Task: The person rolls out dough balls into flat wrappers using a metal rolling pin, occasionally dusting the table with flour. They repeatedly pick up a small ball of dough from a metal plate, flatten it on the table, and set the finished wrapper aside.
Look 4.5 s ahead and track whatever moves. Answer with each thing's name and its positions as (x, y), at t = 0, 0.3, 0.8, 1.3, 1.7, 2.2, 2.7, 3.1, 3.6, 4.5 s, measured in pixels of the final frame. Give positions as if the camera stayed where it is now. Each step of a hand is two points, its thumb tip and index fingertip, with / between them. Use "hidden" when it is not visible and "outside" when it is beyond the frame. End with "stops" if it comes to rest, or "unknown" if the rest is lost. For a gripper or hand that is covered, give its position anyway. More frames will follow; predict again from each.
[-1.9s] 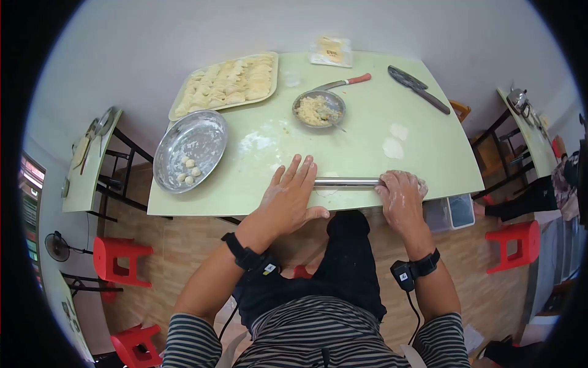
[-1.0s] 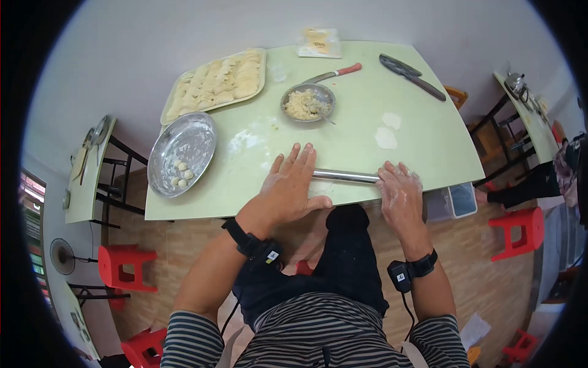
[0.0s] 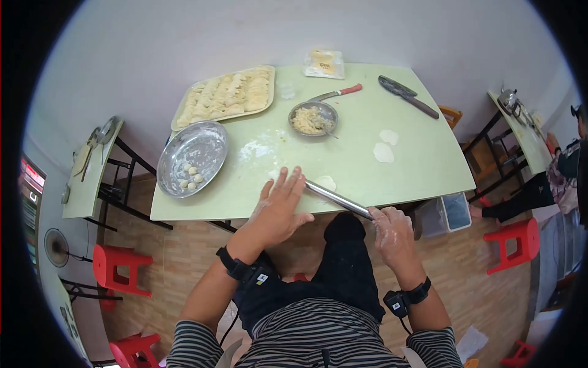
metal rolling pin: (340, 200) (351, 199) (361, 191) (339, 213) (350, 194) (371, 194) (385, 199) (402, 200) (402, 203) (400, 205)
left hand: (311, 217)/(300, 176) (332, 214)/(321, 168) (348, 181)/(336, 153) (320, 239)/(303, 189) (332, 204)/(316, 162) (332, 203)/(325, 189) (336, 186)/(328, 184) (330, 164)/(326, 170) (327, 183)/(330, 171) (331, 188)/(321, 184)
right hand: (377, 223)/(373, 210) (374, 221)/(379, 200) (385, 206)/(396, 194) (367, 242)/(367, 227) (376, 211)/(378, 197) (394, 219)/(394, 217) (404, 225)/(401, 223) (415, 227)/(411, 227) (416, 231)/(411, 233) (415, 232)/(409, 234)

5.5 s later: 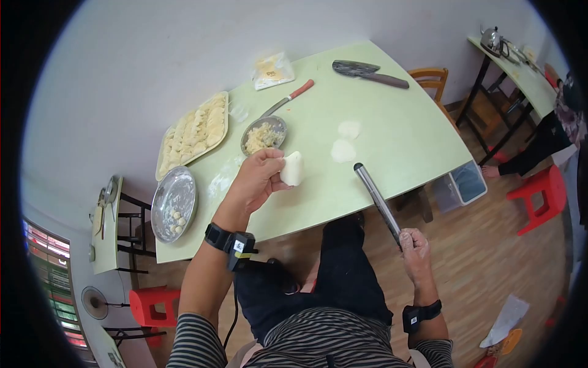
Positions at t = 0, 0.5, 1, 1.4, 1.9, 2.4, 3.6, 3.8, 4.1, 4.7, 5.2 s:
metal rolling pin: (381, 205) (389, 208) (374, 209) (355, 209) (340, 216) (344, 218) (344, 217) (340, 218) (340, 217) (337, 217) (306, 220)
flat dough wrapper: (292, 168) (315, 133) stops
small piece of dough: (181, 222) (181, 222) (180, 223) (180, 223) (174, 204) hidden (224, 188) hidden hidden hidden (262, 211)
left hand: (280, 156)/(283, 158) (320, 179)/(319, 161) (178, 203)/(176, 198) (186, 228)/(183, 220) (181, 202)/(178, 201) (225, 204)/(224, 203) (227, 191)/(229, 189) (225, 190)/(229, 192) (236, 190)/(237, 187) (288, 215)/(289, 204) (264, 214)/(262, 188)
right hand: (402, 234)/(397, 235) (407, 239)/(402, 241) (394, 234)/(390, 238) (377, 235)/(375, 239) (363, 240)/(361, 243) (368, 241)/(365, 247) (368, 241)/(365, 244) (365, 240)/(363, 244) (364, 243)/(360, 245) (364, 242)/(362, 244) (340, 237)/(344, 229)

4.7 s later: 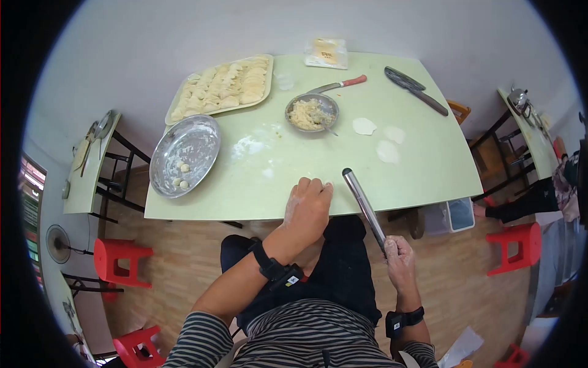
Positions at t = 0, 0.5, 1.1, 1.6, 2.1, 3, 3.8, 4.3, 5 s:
metal rolling pin: (367, 211) (352, 207) (356, 197) (353, 205) (340, 216) (374, 209) (356, 203) (338, 206) (347, 198)
left hand: (327, 198)/(331, 187) (308, 191)/(317, 164) (327, 186)/(326, 162) (316, 200)/(321, 175) (307, 214)/(309, 193) (323, 199)/(327, 194) (297, 190)/(304, 169) (301, 200)/(307, 178) (323, 206)/(319, 158)
right hand: (389, 239)/(383, 241) (377, 230)/(380, 223) (380, 218)/(386, 217) (376, 227)/(386, 225) (367, 254)/(366, 241) (382, 251)/(387, 239) (375, 238)/(379, 222) (365, 234)/(366, 217) (380, 217)/(391, 199)

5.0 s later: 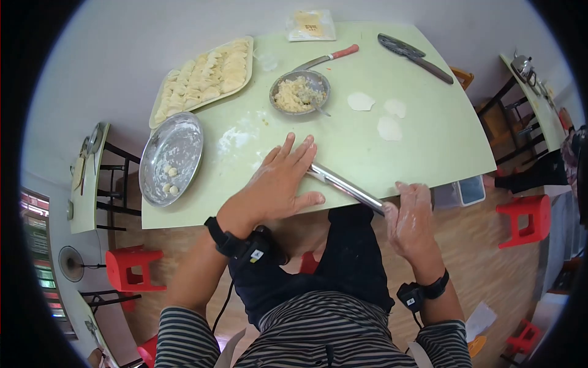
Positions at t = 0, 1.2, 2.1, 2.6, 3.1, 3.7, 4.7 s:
metal rolling pin: (347, 188) (349, 210) (358, 192) (354, 192) (359, 178) (349, 202) (354, 214)
small piece of dough: (317, 172) (318, 186) (314, 183) stops
left hand: (321, 199)/(311, 144) (304, 197)/(313, 187) (285, 176)/(280, 154) (326, 194)/(314, 143) (337, 174)/(318, 131) (321, 228)/(297, 169) (302, 169)/(302, 168)
right hand: (386, 206)/(398, 184) (376, 233)/(379, 218) (393, 227)/(398, 213) (385, 216)/(395, 194) (398, 189)/(407, 169) (387, 230)/(389, 207) (404, 234)/(400, 220)

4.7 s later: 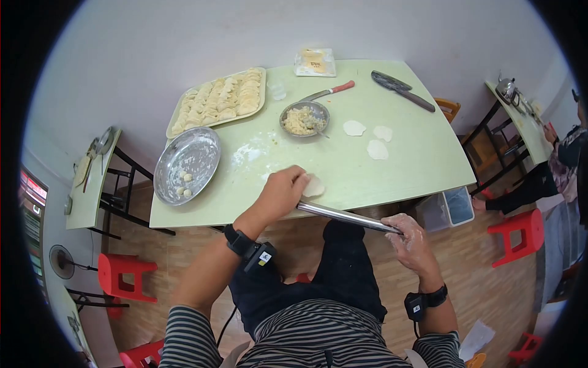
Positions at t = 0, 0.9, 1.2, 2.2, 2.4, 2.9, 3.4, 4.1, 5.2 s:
metal rolling pin: (347, 217) (344, 199) (339, 201) (341, 200) (345, 195) (344, 187) (339, 193) (342, 183) (351, 206)
left hand: (305, 178)/(305, 179) (303, 190)/(308, 164) (302, 199)/(305, 175) (304, 204)/(304, 176) (313, 200)/(308, 165) (308, 189)/(303, 154) (315, 212)/(299, 169) (321, 194)/(303, 151) (299, 201)/(306, 188)
right hand: (391, 234)/(387, 221) (379, 219)/(376, 206) (374, 221)/(372, 208) (372, 224)/(373, 211) (374, 215)/(382, 199) (384, 196)/(389, 202) (377, 198)/(386, 189) (377, 192)/(384, 172) (379, 220)/(378, 208)

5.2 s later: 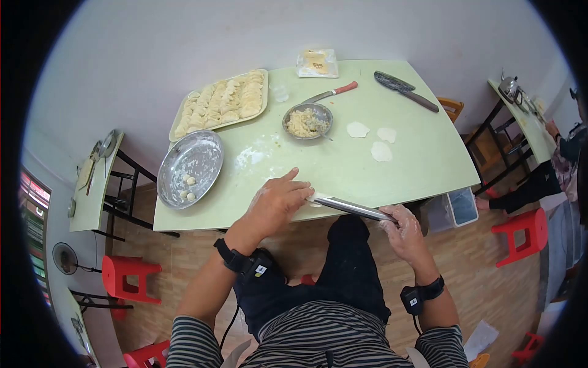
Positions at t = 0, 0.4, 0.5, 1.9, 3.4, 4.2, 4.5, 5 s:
metal rolling pin: (355, 209) (351, 215) (350, 212) (355, 189) (360, 205) (376, 195) (369, 202) (367, 204)
small piece of dough: (316, 199) (320, 206) (323, 196) (333, 186) (333, 186) (333, 186) (333, 186) hidden
left hand: (302, 204)/(310, 191) (310, 197)/(311, 195) (308, 188)/(307, 189) (327, 195)/(316, 159) (327, 221)/(330, 207) (327, 204)/(329, 176) (322, 222)/(323, 202) (338, 206)/(339, 171)
right hand: (383, 223)/(382, 210) (388, 227)/(386, 215) (391, 224)/(391, 212) (389, 206)/(395, 185) (389, 236)/(392, 234) (398, 226)/(400, 228) (394, 232)/(397, 232) (396, 220)/(396, 221)

